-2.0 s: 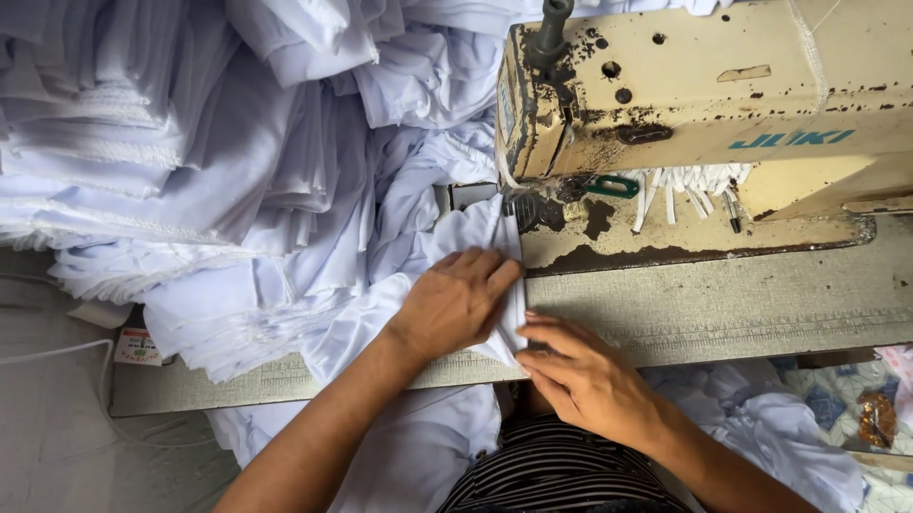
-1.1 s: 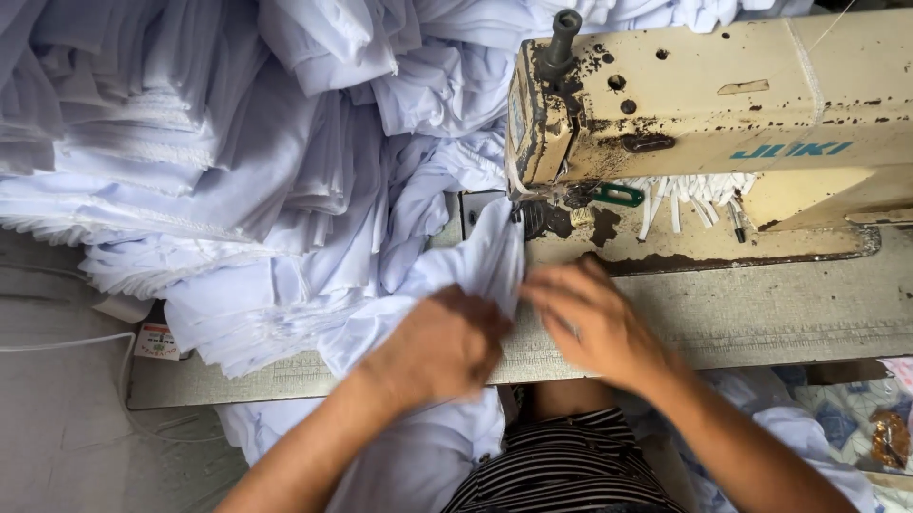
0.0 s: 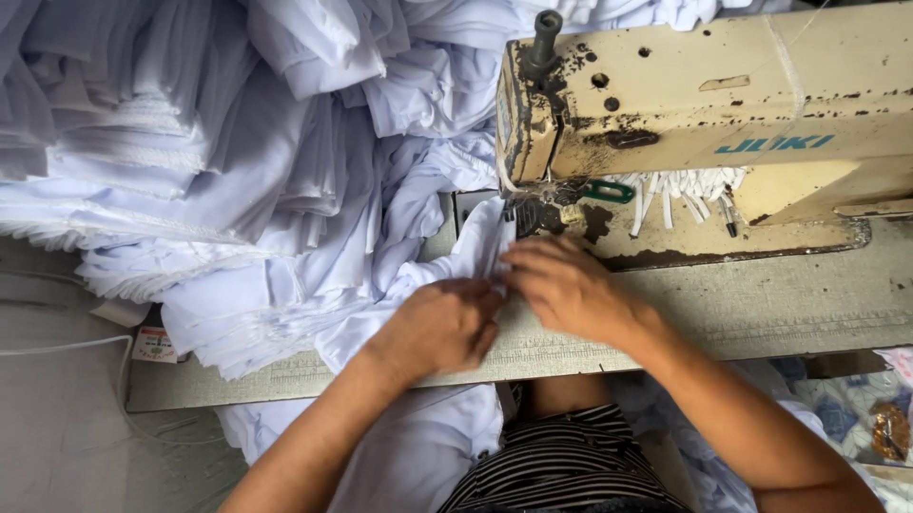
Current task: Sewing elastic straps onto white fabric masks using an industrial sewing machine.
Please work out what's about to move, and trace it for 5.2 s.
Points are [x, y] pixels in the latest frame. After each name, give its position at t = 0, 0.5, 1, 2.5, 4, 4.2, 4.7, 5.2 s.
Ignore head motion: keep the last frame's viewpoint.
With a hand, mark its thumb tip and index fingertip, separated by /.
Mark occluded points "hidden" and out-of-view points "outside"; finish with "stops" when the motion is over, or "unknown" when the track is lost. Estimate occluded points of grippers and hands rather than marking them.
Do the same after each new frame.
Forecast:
white fabric mask piece: [456, 259] [473, 240] [443, 195] [406, 274] stops
white fabric mask piece: hidden hidden hidden [384, 495] [477, 462] [524, 418] [536, 323] [529, 302]
left hand: [495, 319]/[492, 308] [508, 279]/[519, 265] [470, 237]/[475, 218] outside [397, 439]/[404, 381] [562, 465]/[558, 377] [503, 246]/[508, 239] [491, 198]/[491, 187]
right hand: [524, 289]/[506, 289] [530, 326]/[514, 319] [478, 309]/[474, 263] outside/[436, 509] [613, 479]/[591, 452] [565, 455]/[561, 424] [547, 244]/[559, 237] [598, 200]/[600, 191]

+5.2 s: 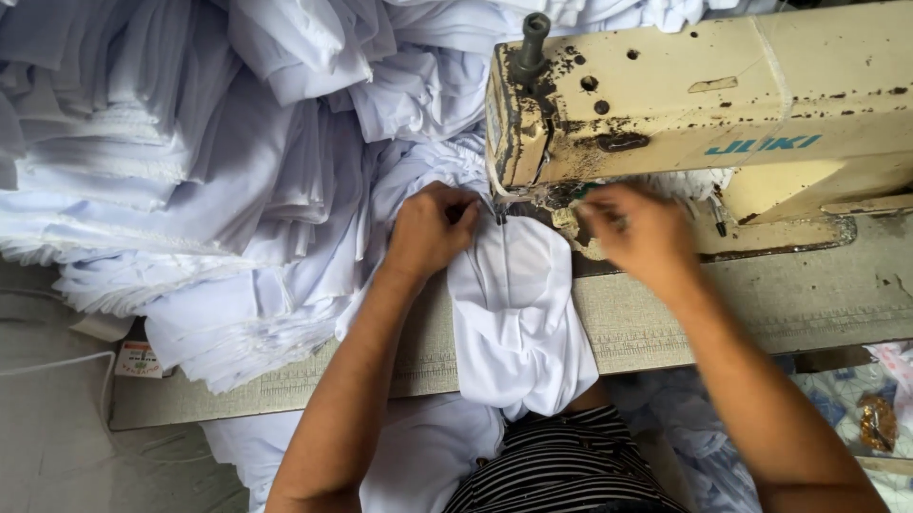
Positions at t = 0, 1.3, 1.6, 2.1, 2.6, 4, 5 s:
white fabric mask piece: [519, 313] [507, 326] [507, 326] [507, 326] [507, 326] [499, 307] [521, 325]
white elastic strap: hidden [473, 322] [498, 359] [508, 364] [510, 308] [494, 227] hidden
left hand: [479, 208]/[479, 198] [328, 362]/[328, 353] [375, 340]/[381, 339] [503, 367]/[503, 315] [508, 318]/[515, 298] [475, 235]/[487, 233] [547, 264]/[508, 212]
right hand: [586, 210]/[587, 201] [621, 289]/[621, 285] [616, 296]/[602, 289] [509, 371]/[514, 357] [524, 307]/[518, 304] [532, 236]/[511, 237] [834, 235]/[845, 211]

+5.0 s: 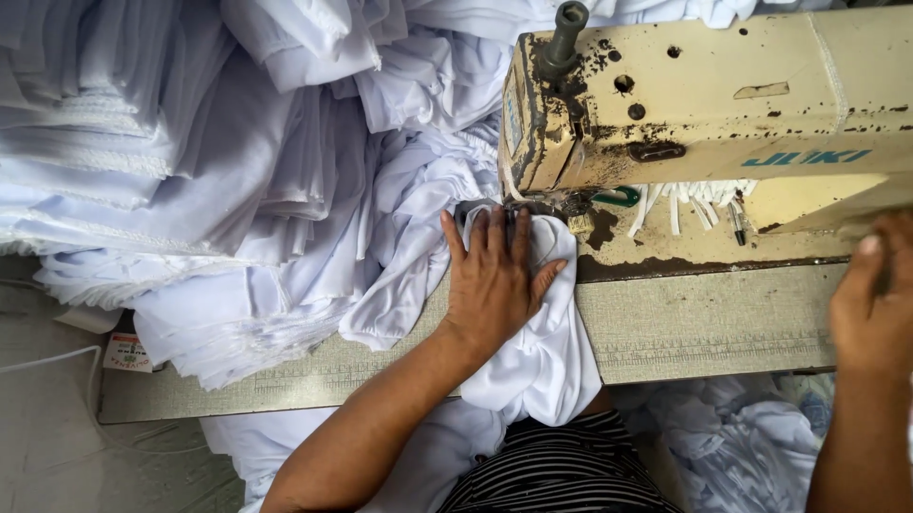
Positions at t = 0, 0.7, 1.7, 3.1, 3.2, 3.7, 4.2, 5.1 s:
white fabric mask piece: [539, 335] [478, 325] [478, 327] [472, 322] [471, 325] [491, 260] [486, 282] [498, 332]
green thread snips: [612, 195] [596, 207] [553, 214] [636, 226] stops
left hand: [564, 265]/[523, 208] [509, 259]/[515, 232] [508, 268]/[537, 231] [546, 434]/[557, 383] [525, 434]/[557, 378] [500, 313]/[532, 288] [492, 253]/[503, 233] [513, 263]/[509, 258]
right hand: [871, 245]/[884, 220] [589, 220]/[602, 222] [560, 217]/[588, 229] [560, 369]/[562, 305] [559, 378]/[549, 319] [532, 395]/[524, 381] [530, 295]/[513, 288] [519, 390]/[514, 367]

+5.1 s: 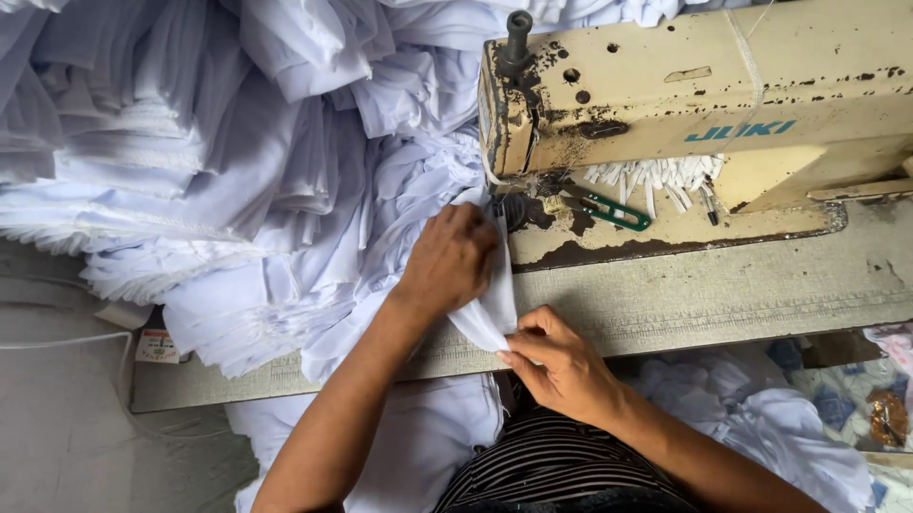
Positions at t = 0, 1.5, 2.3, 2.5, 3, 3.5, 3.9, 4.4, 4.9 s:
white fabric mask piece: [478, 299] [466, 255] [392, 283] stops
white sewing thread: hidden hidden [497, 260] [517, 270] [494, 237] [524, 221] [524, 217] [523, 229] [518, 221]
left hand: [496, 247]/[493, 244] [482, 249]/[494, 231] [429, 304]/[447, 329] [449, 330]/[465, 355] [502, 222]/[467, 195] [521, 197]/[494, 196] [518, 188]/[507, 183] [512, 212]/[514, 197] [485, 203]/[487, 199]
right hand: [505, 360]/[500, 340] [515, 277]/[503, 274] [548, 263]/[501, 199] [554, 225]/[525, 177] [505, 292]/[478, 281] [537, 261]/[520, 257] [542, 254]/[528, 255] [542, 254]/[529, 256] [537, 269]/[516, 264]

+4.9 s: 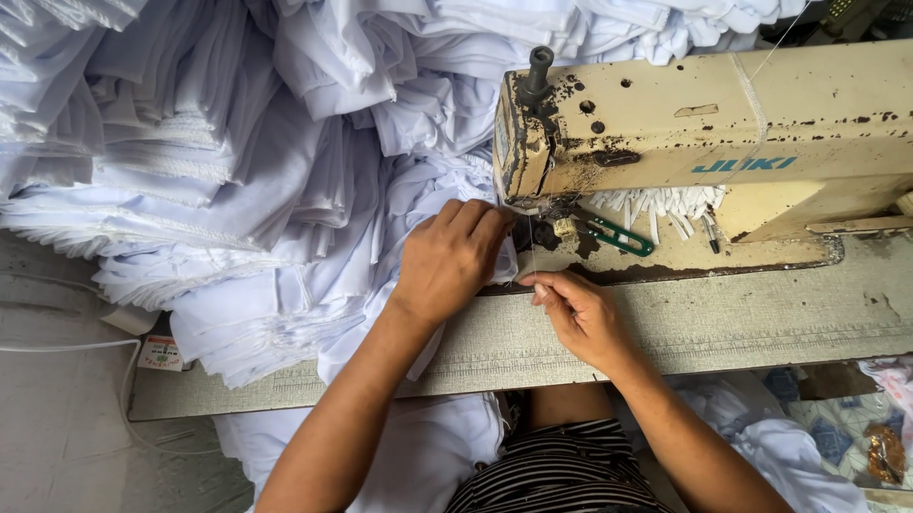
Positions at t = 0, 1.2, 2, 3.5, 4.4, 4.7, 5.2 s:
green thread snips: [616, 235] [605, 223] [554, 248] [632, 243] stops
white sewing thread: [531, 242] hidden hidden [479, 214] stops
left hand: [500, 223]/[502, 220] [524, 257]/[520, 255] [520, 250]/[515, 246] [491, 233]/[492, 229] stops
right hand: [547, 290]/[526, 284] [614, 255]/[608, 240] [553, 263]/[567, 248] unknown

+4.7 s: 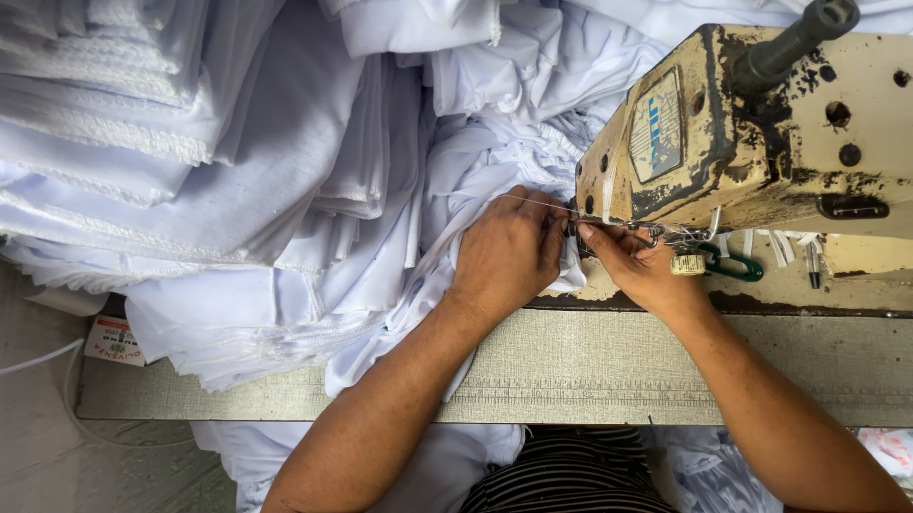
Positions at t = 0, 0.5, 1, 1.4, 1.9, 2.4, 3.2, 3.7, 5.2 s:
white fabric mask piece: [428, 285] [428, 285] [428, 285] [428, 285] [428, 285] [510, 293] [505, 282] [517, 302] [504, 262]
left hand: [562, 225]/[556, 218] [562, 225]/[555, 219] [562, 224]/[554, 218] [564, 225]/[558, 218] [560, 238]/[568, 232] [514, 278]/[520, 247] [546, 194]/[544, 185] [552, 239]/[554, 225] [572, 335]/[589, 312]
right hand: [575, 222]/[589, 253] [575, 221]/[582, 247] [573, 222]/[578, 244] [573, 220]/[580, 247] [636, 218]/[620, 221] [674, 248]/[673, 238] [580, 344]/[573, 337] [580, 386]/[589, 320] [587, 386]/[568, 378]

